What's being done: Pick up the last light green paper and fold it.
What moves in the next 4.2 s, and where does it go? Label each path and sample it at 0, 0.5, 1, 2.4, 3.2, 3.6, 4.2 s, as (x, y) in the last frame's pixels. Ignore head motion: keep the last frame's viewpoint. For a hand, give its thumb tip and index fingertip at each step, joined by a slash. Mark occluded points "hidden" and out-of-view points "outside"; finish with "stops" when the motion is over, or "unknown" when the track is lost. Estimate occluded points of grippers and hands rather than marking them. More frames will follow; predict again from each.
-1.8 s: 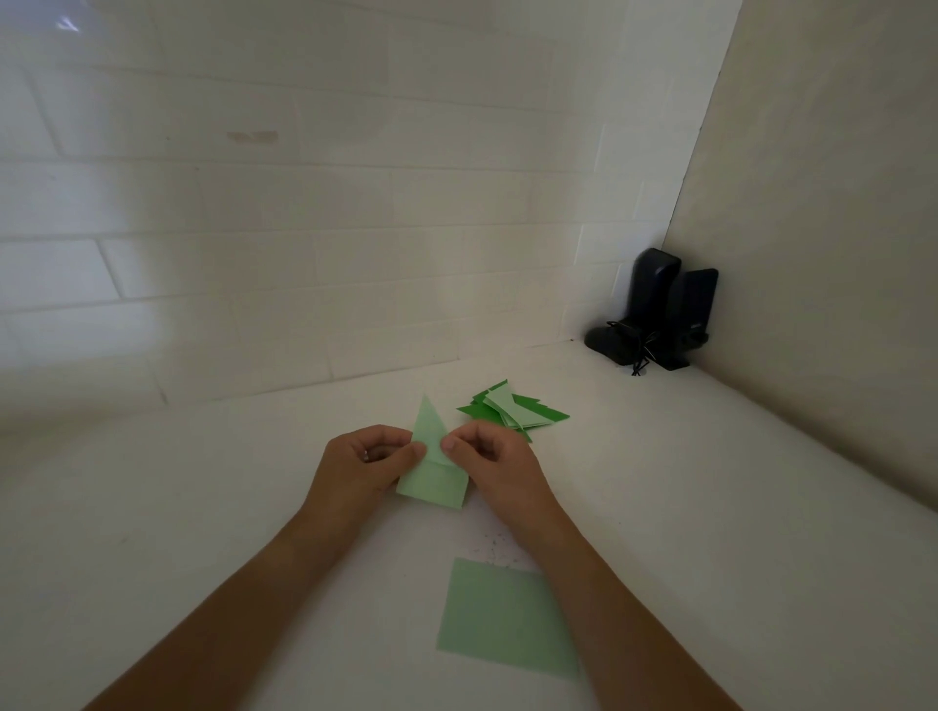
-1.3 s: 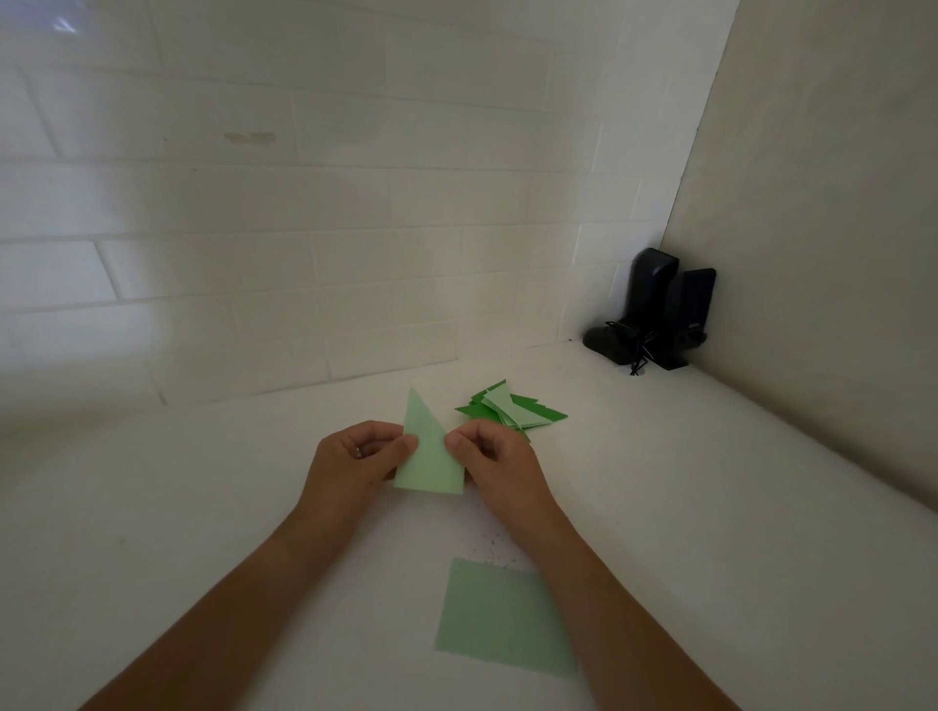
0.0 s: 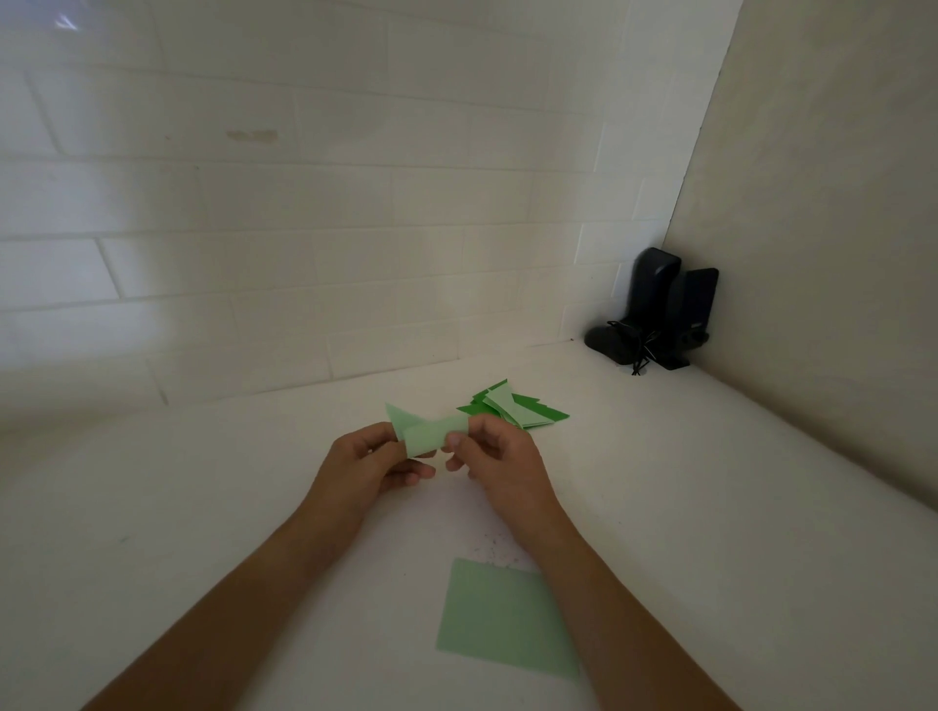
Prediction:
light green folded paper: (427, 435) (427, 434) (431, 448) (445, 443) (445, 463) (442, 451) (433, 444)
left hand: (409, 444)/(430, 434) (424, 449)/(431, 443) (400, 430)/(410, 440) (430, 468)/(433, 460) (431, 480)/(432, 483) (432, 459)/(433, 470) (423, 452)/(426, 465)
right hand: (453, 437)/(448, 440) (450, 437)/(458, 433) (450, 445)/(459, 458) (448, 436)/(455, 450) (462, 426)/(464, 446) (461, 427)/(458, 442) (453, 440)/(451, 450)

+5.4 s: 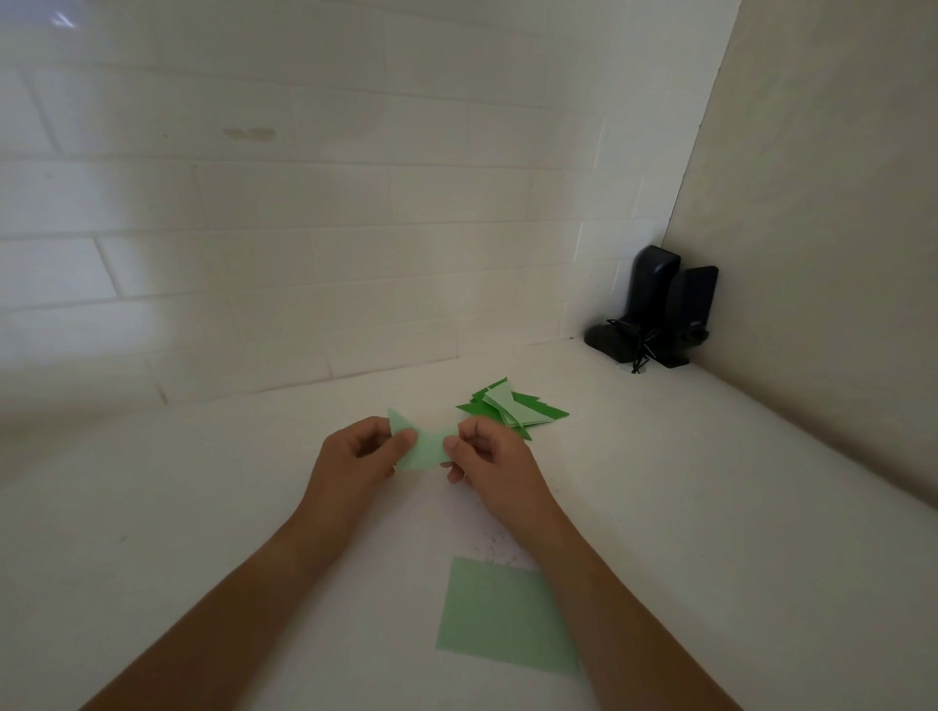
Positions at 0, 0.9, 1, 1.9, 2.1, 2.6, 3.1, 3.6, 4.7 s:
light green folded paper: (422, 447) (405, 442) (405, 441) (399, 442) (399, 442) (435, 467) (426, 487) (435, 471) (434, 460)
left hand: (414, 436)/(410, 455) (417, 441)/(425, 437) (417, 445)/(422, 435) (407, 432)/(415, 440) (406, 432)/(414, 437) (433, 456)/(429, 463) (432, 458)/(431, 471) (423, 451)/(437, 458) (412, 452)/(420, 426)
right hand: (449, 440)/(453, 450) (437, 446)/(438, 441) (436, 448)/(436, 447) (437, 447)/(434, 466) (437, 447)/(434, 465) (459, 435)/(455, 446) (443, 451)/(440, 460) (462, 433)/(454, 448) (460, 442)/(440, 430)

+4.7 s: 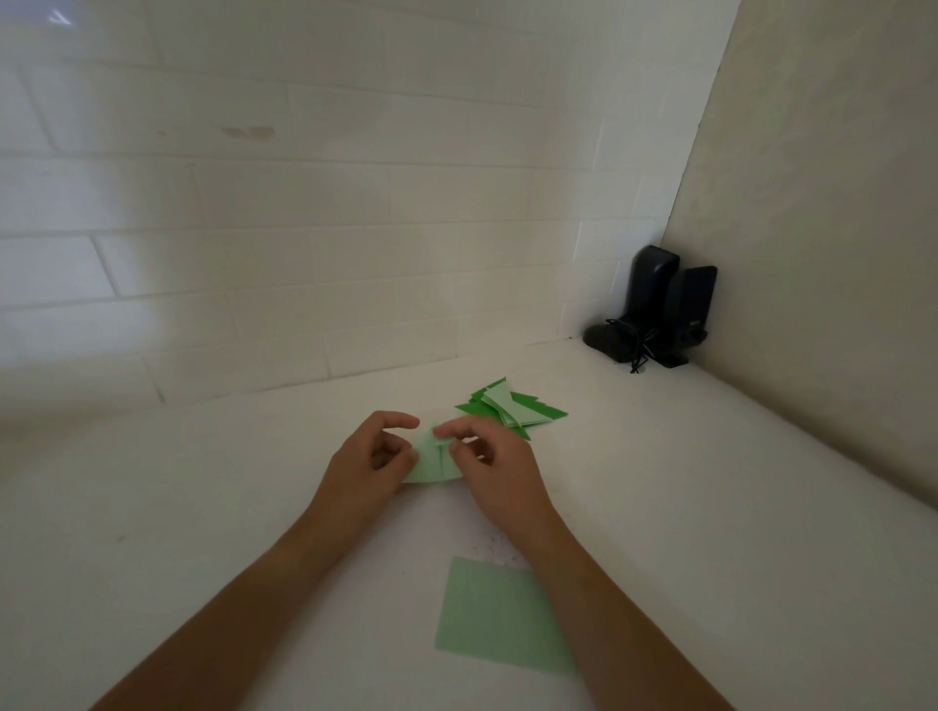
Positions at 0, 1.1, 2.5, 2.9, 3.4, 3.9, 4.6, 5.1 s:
light green folded paper: (432, 460) (436, 456) (440, 481) (456, 475) (448, 478) (449, 465) stops
left hand: (411, 452)/(419, 425) (416, 462)/(426, 436) (421, 452)/(435, 467) (422, 450)/(430, 449) (423, 466)/(427, 452) (413, 473)/(426, 453) (417, 458)/(421, 453) (423, 454)/(427, 457)
right hand: (459, 442)/(439, 430) (460, 441)/(454, 414) (458, 446)/(445, 430) (453, 454)/(435, 439) (455, 439)/(431, 447) (443, 457)/(440, 431) (443, 445)/(441, 433) (436, 448)/(440, 454)

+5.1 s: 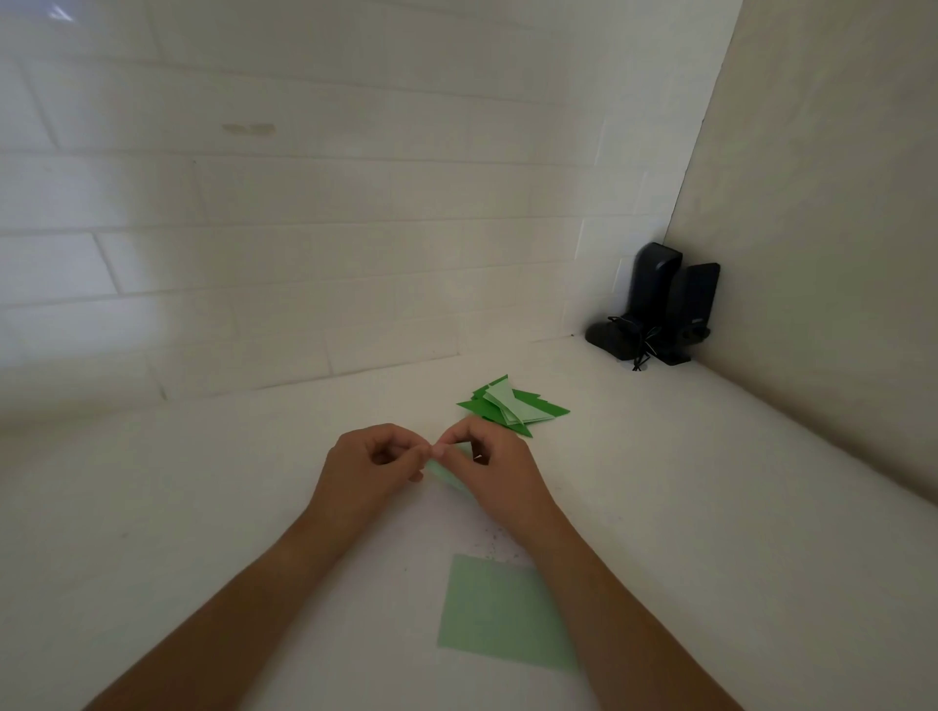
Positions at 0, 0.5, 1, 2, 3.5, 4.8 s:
right hand: (438, 445)/(442, 451) (446, 441)/(447, 449) (445, 440)/(443, 449) (457, 437)/(454, 445) (461, 436)/(438, 446) (441, 443)/(443, 454)

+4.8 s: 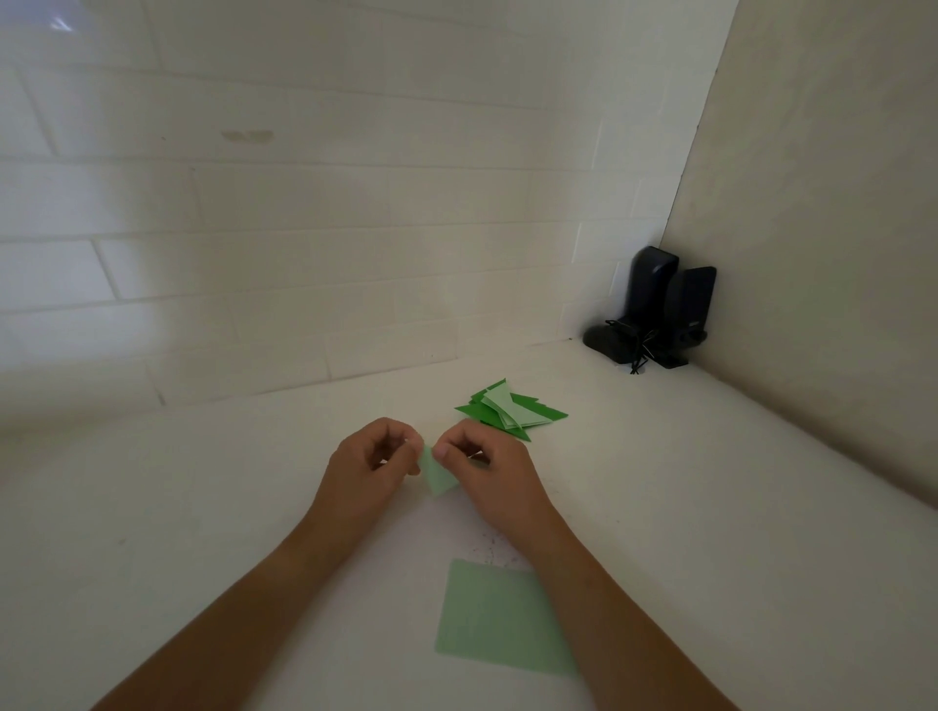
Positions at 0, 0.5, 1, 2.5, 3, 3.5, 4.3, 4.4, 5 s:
light green folded paper: (437, 471) (429, 467) (425, 464) (419, 429) (508, 397) stops
light green paper sheet: (509, 617) (509, 617) (509, 617) (509, 617) (510, 620) (472, 532) (455, 508) (453, 504) (446, 496)
left hand: (412, 448)/(419, 452) (416, 443)/(422, 447) (414, 441)/(420, 444) (422, 440)/(418, 433) (484, 585)/(492, 517) (430, 486)/(448, 463) (439, 484)/(432, 459) (432, 486)/(431, 463) (417, 457)/(420, 460)
right hand: (439, 447)/(441, 459) (441, 444)/(444, 458) (445, 443)/(447, 453) (462, 450)/(442, 449) (487, 446)/(481, 412) (462, 456)/(449, 453) (447, 475)/(445, 454) (444, 475)/(441, 454) (456, 448)/(461, 452)

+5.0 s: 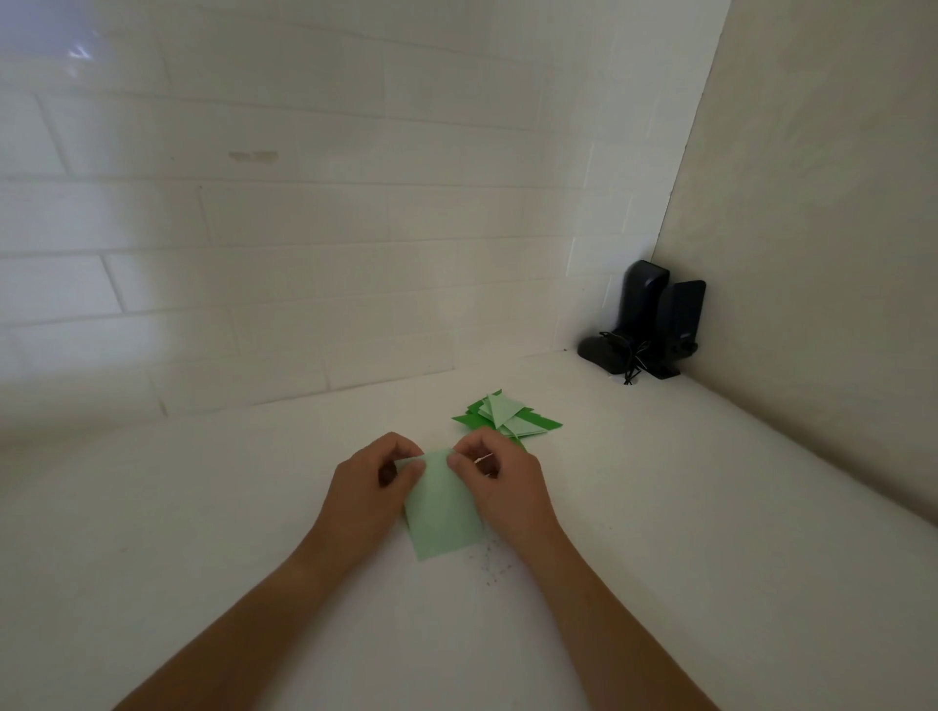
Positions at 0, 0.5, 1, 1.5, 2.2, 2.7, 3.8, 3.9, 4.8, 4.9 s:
light green paper sheet: (443, 504) (431, 494) (429, 483) (436, 492) (434, 483) (429, 482) (422, 483) stops
left hand: (415, 466)/(418, 468) (402, 448)/(406, 457) (441, 473)/(425, 447) (439, 477)/(425, 461) (440, 468)/(430, 443) (428, 462)/(430, 446) stops
right hand: (453, 456)/(458, 461) (431, 474)/(434, 466) (445, 467)/(426, 453) (444, 452)/(437, 431) (443, 454)/(449, 465) (442, 457)/(439, 459) (448, 451)/(448, 462) (448, 451)/(447, 460) (461, 436)/(459, 466) (461, 436)/(459, 464)

